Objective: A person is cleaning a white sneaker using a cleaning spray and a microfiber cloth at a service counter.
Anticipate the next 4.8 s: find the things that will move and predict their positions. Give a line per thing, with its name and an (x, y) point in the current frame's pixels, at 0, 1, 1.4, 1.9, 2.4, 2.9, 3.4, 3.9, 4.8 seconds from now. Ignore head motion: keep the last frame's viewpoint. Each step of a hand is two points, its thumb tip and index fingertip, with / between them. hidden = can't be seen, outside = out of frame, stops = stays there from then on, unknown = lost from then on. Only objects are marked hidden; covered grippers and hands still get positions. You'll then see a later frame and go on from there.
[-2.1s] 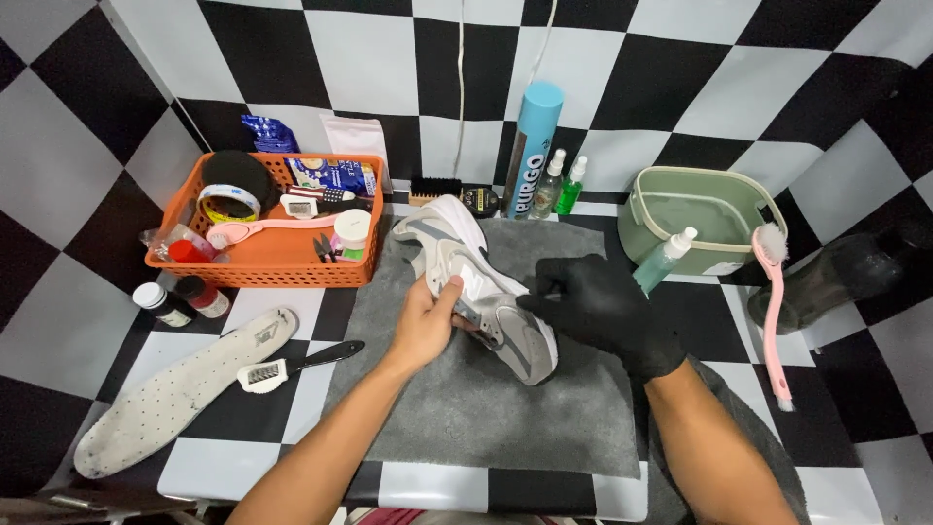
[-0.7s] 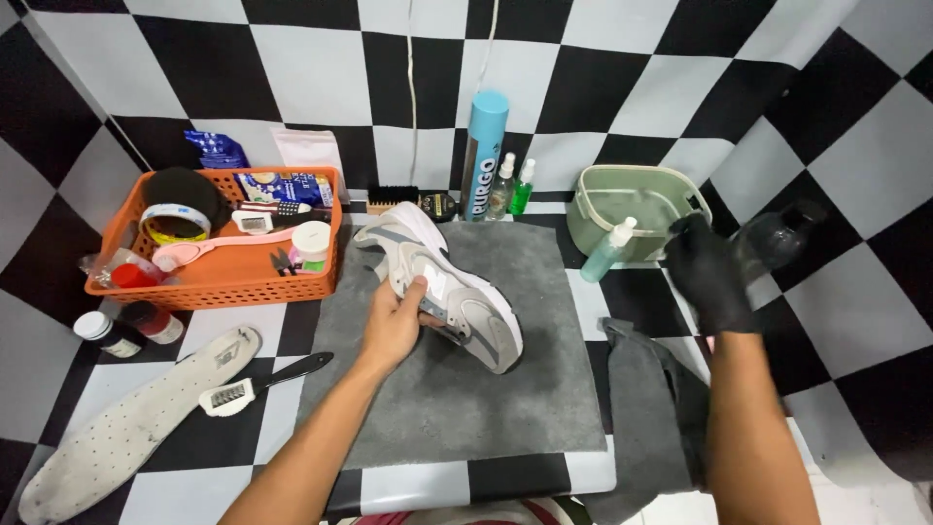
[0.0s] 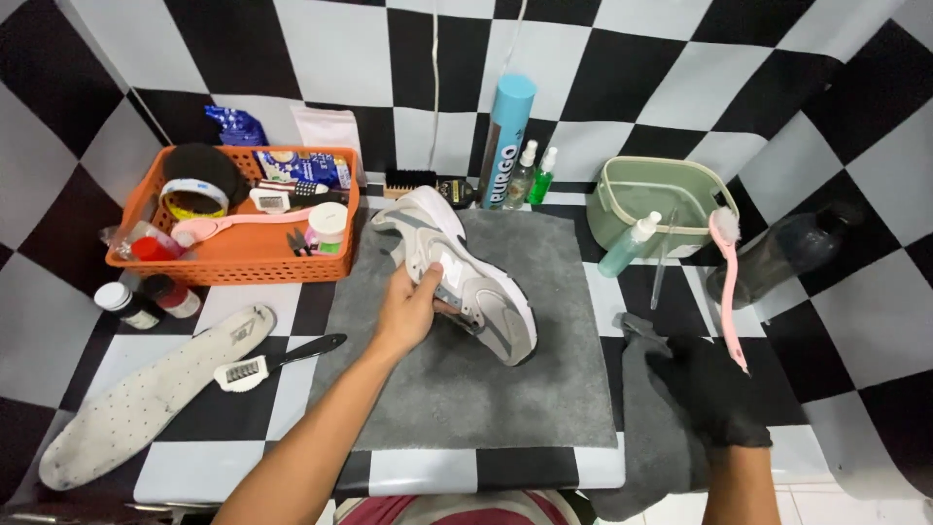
white and gray sneaker: (458, 274) (442, 255) (444, 254) (442, 252) (445, 254) (445, 249) (460, 272) stops
dark gray microfiber cloth: (663, 423) (542, 414) (541, 422) (542, 416) (548, 416) (548, 413) (556, 405) (561, 414) (562, 417)
left hand: (438, 265)/(445, 267) (446, 272)/(456, 289) (445, 276)/(456, 294) (446, 276)/(459, 288) (449, 278)/(463, 290) (445, 282)/(461, 273) (449, 274)/(461, 283) (452, 276)/(462, 292) (455, 277)/(460, 296)
right hand: (652, 353)/(666, 356) (474, 298)/(478, 286) (483, 296)/(489, 292) (484, 303)/(485, 298) (492, 300)/(492, 298) (482, 308)/(489, 303) (540, 282)/(538, 281) (505, 309)/(486, 295) (503, 301)/(484, 289)

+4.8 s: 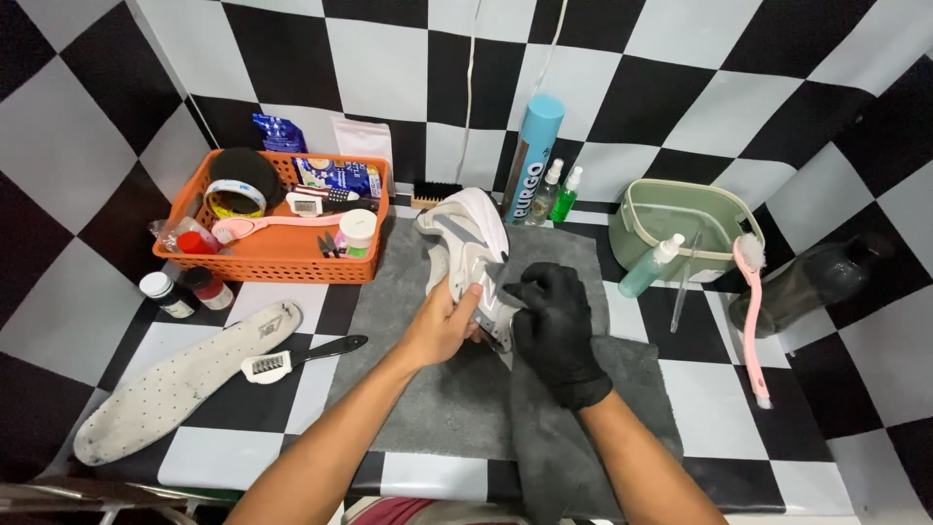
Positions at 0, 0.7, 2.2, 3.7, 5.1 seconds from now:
white and gray sneaker: (478, 274) (472, 270) (472, 267) (465, 265) (458, 265)
dark gray microfiber cloth: (576, 427) (570, 424) hidden (707, 397) (707, 397)
clear toothbrush: (685, 286) (685, 286) (685, 286) (693, 304) (649, 211)
left hand: (477, 284)/(480, 303) (474, 283)/(478, 301) (461, 270)/(474, 277) (449, 264)/(457, 278) (437, 259)/(445, 291)

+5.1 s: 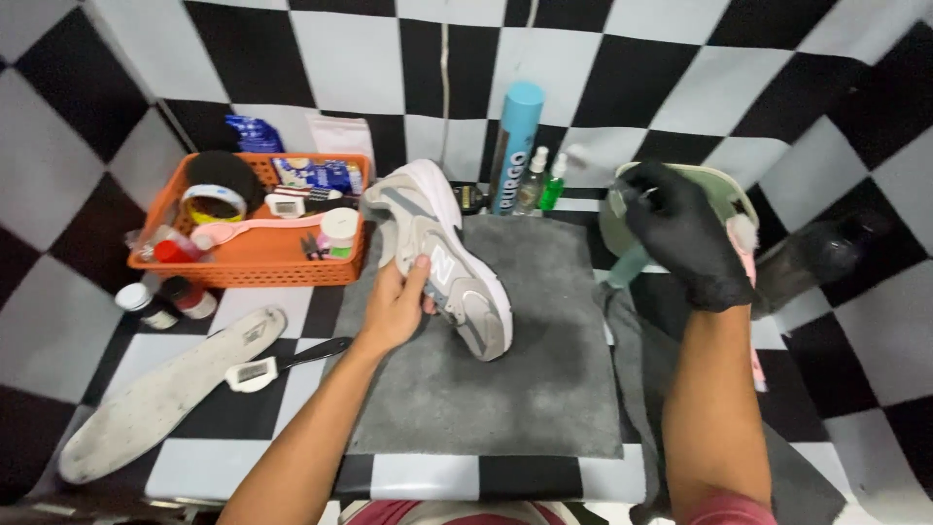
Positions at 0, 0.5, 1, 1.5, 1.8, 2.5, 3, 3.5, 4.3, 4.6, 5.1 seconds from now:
clear toothbrush: (636, 195) (672, 194) (699, 193) (675, 177) (509, 255) (497, 250) (499, 260) (502, 253) stops
right hand: (627, 198)/(620, 174) (668, 213)/(669, 204) (703, 190)/(708, 187) (702, 198)/(696, 201) (528, 251)/(524, 239) (484, 259)/(501, 247) (488, 266)/(500, 254) (492, 261)/(505, 249) (488, 253)/(508, 242) (495, 255)/(509, 243) (489, 261)/(500, 251)

